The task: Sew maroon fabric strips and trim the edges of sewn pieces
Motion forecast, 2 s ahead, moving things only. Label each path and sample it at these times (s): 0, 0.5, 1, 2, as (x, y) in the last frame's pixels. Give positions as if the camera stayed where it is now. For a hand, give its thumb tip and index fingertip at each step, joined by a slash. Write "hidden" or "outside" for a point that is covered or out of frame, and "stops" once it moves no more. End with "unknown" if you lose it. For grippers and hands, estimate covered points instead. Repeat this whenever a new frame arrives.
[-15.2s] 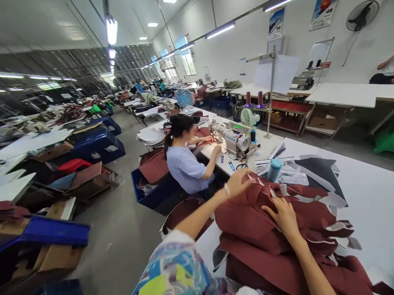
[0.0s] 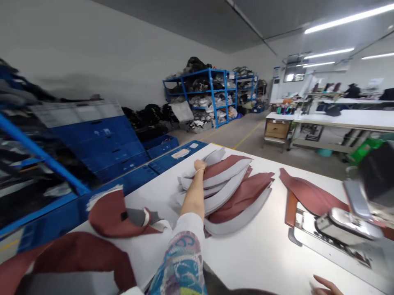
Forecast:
maroon fabric strip with gray backing: hidden (272, 172) outside (346, 274)

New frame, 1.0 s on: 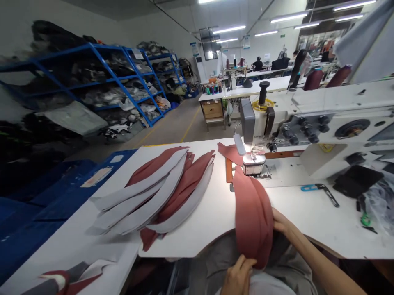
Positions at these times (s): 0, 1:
maroon fabric strip with gray backing: (253, 216) (249, 194)
left hand: (248, 274)/(258, 262) (252, 170)/(255, 163)
right hand: (264, 200)/(254, 202) (253, 167)/(251, 163)

